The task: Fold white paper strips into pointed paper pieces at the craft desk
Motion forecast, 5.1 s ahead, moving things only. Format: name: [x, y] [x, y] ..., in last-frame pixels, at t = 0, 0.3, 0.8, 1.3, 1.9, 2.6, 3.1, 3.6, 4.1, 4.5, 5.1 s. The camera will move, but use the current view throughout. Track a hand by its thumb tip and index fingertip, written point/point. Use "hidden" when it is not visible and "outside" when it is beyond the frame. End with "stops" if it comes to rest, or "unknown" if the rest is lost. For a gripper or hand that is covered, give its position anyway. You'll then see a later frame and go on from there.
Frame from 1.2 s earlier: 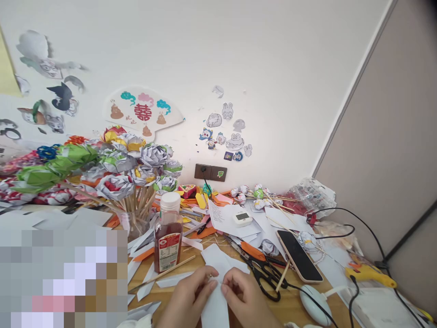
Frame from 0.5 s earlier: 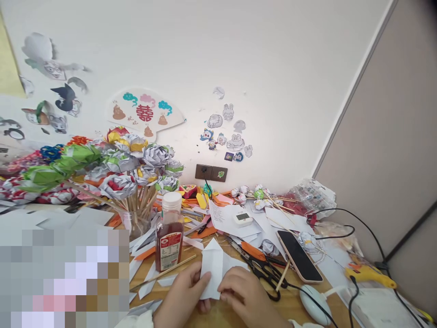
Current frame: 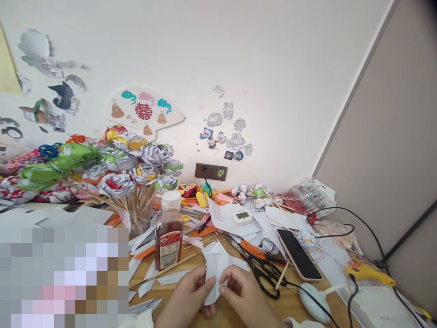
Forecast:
folded white paper piece: [215, 275] [217, 273] [216, 273] [216, 274] [211, 288] [222, 294] [218, 285] [222, 297] [217, 297] stops
left hand: [223, 276]/[219, 285] [221, 296]/[221, 286] [221, 295]/[221, 287] [222, 294]/[222, 286] [215, 265]/[213, 263] unknown
right hand: [223, 290]/[220, 288] [224, 288]/[221, 285] [224, 289]/[221, 286] [224, 289]/[220, 285] [226, 303]/[215, 283] [224, 281]/[223, 267] [224, 274]/[224, 275] [224, 284]/[223, 281] [221, 286]/[218, 279] [223, 285]/[216, 272] [223, 288]/[211, 279]

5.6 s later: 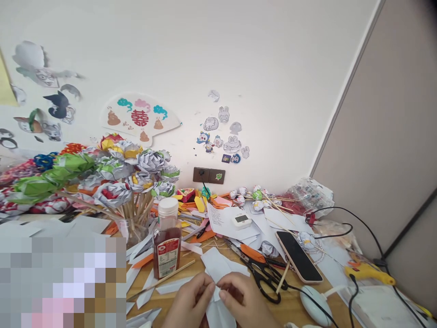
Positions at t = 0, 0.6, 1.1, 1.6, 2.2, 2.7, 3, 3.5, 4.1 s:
folded white paper piece: [218, 312] [222, 312] [222, 312] [219, 315] [218, 316] [220, 312] [224, 309] [219, 285] [219, 283]
left hand: [218, 282]/[216, 297] [220, 290]/[214, 305] [217, 288]/[213, 306] [218, 289]/[213, 305] [219, 290]/[213, 309] [219, 285]/[215, 300] [222, 285]/[215, 296] [217, 274]/[209, 285] [212, 272]/[216, 270]
right hand: [220, 292]/[216, 293] [223, 289]/[223, 302] [223, 287]/[226, 303] [220, 295]/[226, 307] [217, 298]/[225, 311] [220, 289]/[229, 304] [225, 279]/[225, 293] [227, 276]/[225, 276] [232, 273]/[226, 269]

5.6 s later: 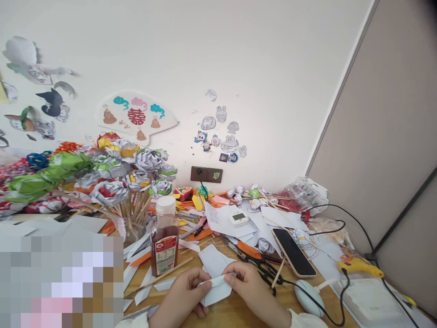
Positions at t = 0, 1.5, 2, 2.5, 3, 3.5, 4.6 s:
folded white paper piece: [216, 290] [213, 296] [213, 297] [215, 293] [215, 294] [215, 296] [214, 302]
left hand: [219, 279]/[211, 286] [220, 283]/[216, 291] [221, 284]/[216, 292] [220, 281]/[213, 297] [220, 283]/[212, 298] [220, 285]/[210, 300] [217, 288]/[208, 305]

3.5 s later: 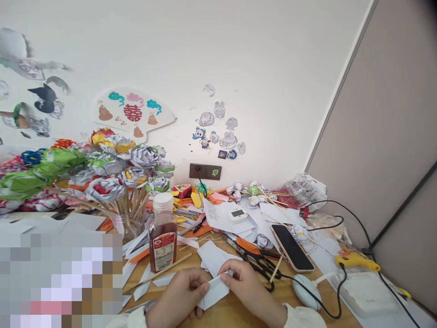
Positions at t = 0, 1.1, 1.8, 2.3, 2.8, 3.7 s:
folded white paper piece: [214, 292] [213, 297] [214, 291] [216, 291] [212, 281] [213, 266]
left hand: [218, 280]/[209, 295] [215, 283]/[207, 300] [214, 283]/[212, 295] [214, 287]/[208, 298] [216, 279]/[212, 286] [207, 262]/[202, 270]
right hand: [221, 277]/[219, 279] [222, 277]/[220, 280] [222, 267]/[221, 275] [220, 276]/[217, 280] [222, 263]/[215, 264] [222, 269]/[219, 260]

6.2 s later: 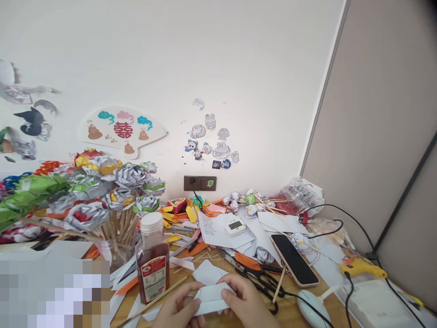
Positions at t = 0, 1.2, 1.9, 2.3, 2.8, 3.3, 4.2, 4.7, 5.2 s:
folded white paper piece: [212, 298] [212, 298] [212, 297] [213, 296] [213, 301] [210, 304] [212, 308] [212, 312] [211, 312]
left hand: [206, 295]/[207, 286] [207, 293]/[208, 284] [206, 293]/[208, 286] [206, 292]/[209, 285] [208, 295]/[214, 288] [206, 292]/[213, 293] [214, 299]/[213, 307] [216, 303]/[213, 316] [216, 301]/[213, 315]
right hand: [220, 290]/[217, 291] [220, 290]/[217, 292] [221, 290]/[217, 290] [223, 288]/[217, 284] [221, 292]/[213, 288] [221, 293]/[211, 295] [216, 299]/[211, 302] [218, 304]/[211, 306] [217, 302]/[213, 311]

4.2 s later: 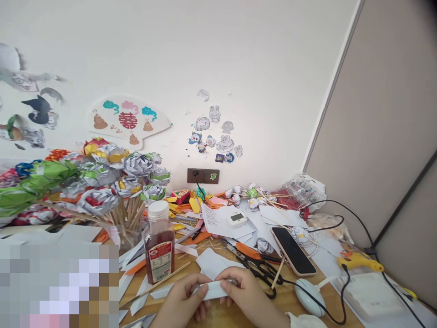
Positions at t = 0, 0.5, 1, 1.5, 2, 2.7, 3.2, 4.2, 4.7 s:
folded white paper piece: [214, 290] [214, 293] [214, 293] [214, 290] [214, 288] [215, 287] [217, 285] [218, 279] [214, 282]
left hand: [217, 282]/[215, 289] [218, 286]/[215, 297] [219, 284]/[215, 296] [216, 284]/[212, 293] [214, 284]/[213, 282] [217, 288]/[214, 280] [215, 283]/[210, 295] [210, 274]/[205, 294] [210, 273]/[207, 275]
right hand: [218, 282]/[213, 285] [220, 287]/[213, 288] [219, 285]/[215, 292] [219, 284]/[216, 288] [220, 285]/[215, 285] [219, 290]/[217, 277] [223, 286]/[219, 277] [226, 282]/[221, 279] [221, 293]/[215, 290]

